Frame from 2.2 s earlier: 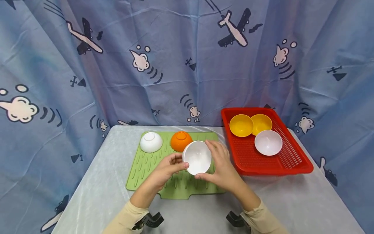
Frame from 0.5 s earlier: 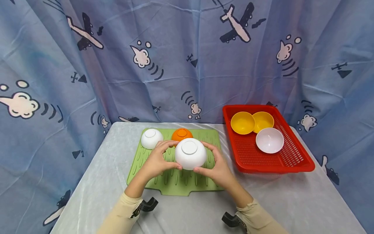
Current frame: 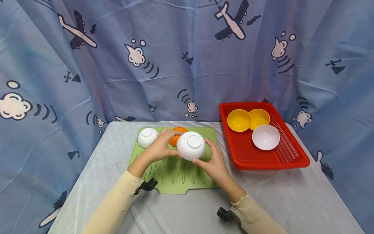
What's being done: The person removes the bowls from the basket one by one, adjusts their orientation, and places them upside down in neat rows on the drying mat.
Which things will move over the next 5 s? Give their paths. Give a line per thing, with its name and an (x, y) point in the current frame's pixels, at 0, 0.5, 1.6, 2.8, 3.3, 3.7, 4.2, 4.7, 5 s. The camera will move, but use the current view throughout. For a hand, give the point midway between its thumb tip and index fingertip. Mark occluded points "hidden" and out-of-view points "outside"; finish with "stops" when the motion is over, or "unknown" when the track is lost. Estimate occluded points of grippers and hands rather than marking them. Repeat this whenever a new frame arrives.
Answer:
white bowl: (191, 146) (200, 135) (204, 136) stops
white bowl: (266, 137) (266, 137) (266, 137) (266, 137) (266, 137) (266, 137) (264, 139) (264, 136) (262, 127)
left hand: (190, 145) (200, 133) (208, 131) (211, 132) stops
right hand: (205, 149) (212, 139) (216, 139) (230, 160) (266, 135) (271, 137) (269, 139) (270, 138) (269, 129)

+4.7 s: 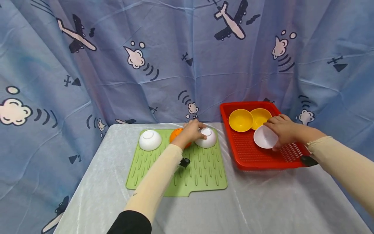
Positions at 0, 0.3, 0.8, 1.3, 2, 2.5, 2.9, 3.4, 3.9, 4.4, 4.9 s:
white bowl: (266, 136) (264, 127) (257, 123) (239, 137) (217, 151) (204, 158) (196, 163) (195, 163) (193, 162) (193, 164) (188, 163)
left hand: (213, 132) (213, 132) (213, 132) (213, 132) (206, 127) (191, 158) (193, 166) (193, 165) (191, 162) (192, 169) (185, 160)
right hand: (273, 138) (271, 128) (263, 125) (246, 138) (224, 152) (212, 158) (204, 164) (203, 164) (206, 158) (207, 162) (203, 162)

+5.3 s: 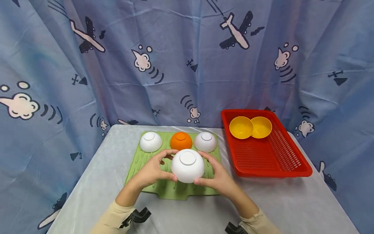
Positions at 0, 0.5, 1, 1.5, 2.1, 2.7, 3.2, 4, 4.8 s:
white bowl: (188, 166) (166, 159) (148, 161) (146, 164) stops
left hand: (185, 165) (164, 158) (147, 161) (145, 164) (146, 157) (151, 158) stops
right hand: (201, 165) (180, 160) (161, 161) (158, 164) (157, 164) (157, 164) (160, 154) (238, 113) (249, 126)

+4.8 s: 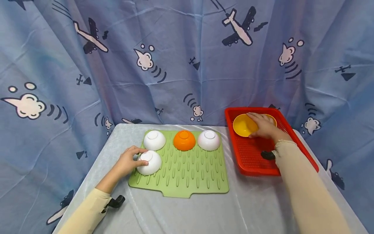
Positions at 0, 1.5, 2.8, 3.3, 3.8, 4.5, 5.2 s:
yellow bowl: (245, 125) (242, 115) (203, 146) (194, 161) (197, 159) (196, 159) (188, 154)
left hand: (154, 156) (154, 156) (155, 156) (158, 147) (184, 154) (192, 162) (187, 159)
right hand: (253, 124) (250, 115) (212, 147) (203, 161) (206, 160) (206, 161) (209, 155)

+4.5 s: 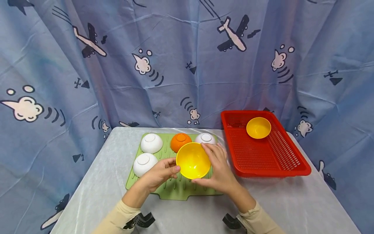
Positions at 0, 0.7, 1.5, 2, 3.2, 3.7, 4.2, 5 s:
yellow bowl: (193, 161) (185, 156) (188, 161) (184, 163) (179, 168) stops
left hand: (189, 164) (184, 161) (184, 163) (181, 163) (177, 167) (182, 161) (186, 162) (186, 162)
right hand: (202, 162) (205, 157) (203, 161) (197, 164) (191, 169) (192, 169) (191, 169) (198, 154)

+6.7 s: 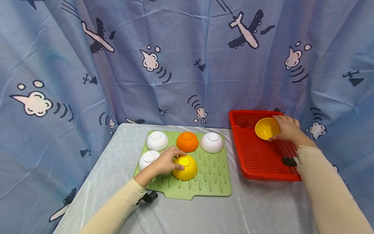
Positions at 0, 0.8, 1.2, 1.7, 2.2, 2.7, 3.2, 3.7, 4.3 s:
yellow bowl: (267, 129) (265, 129) (263, 128) (264, 116) (255, 128) (238, 142) (221, 157) (211, 163) (208, 165)
left hand: (192, 162) (192, 162) (192, 161) (192, 161) (191, 161) (192, 162) (203, 164) (205, 168) (204, 168)
right hand: (276, 128) (275, 130) (272, 128) (272, 118) (263, 128) (247, 144) (229, 158) (221, 164) (217, 166)

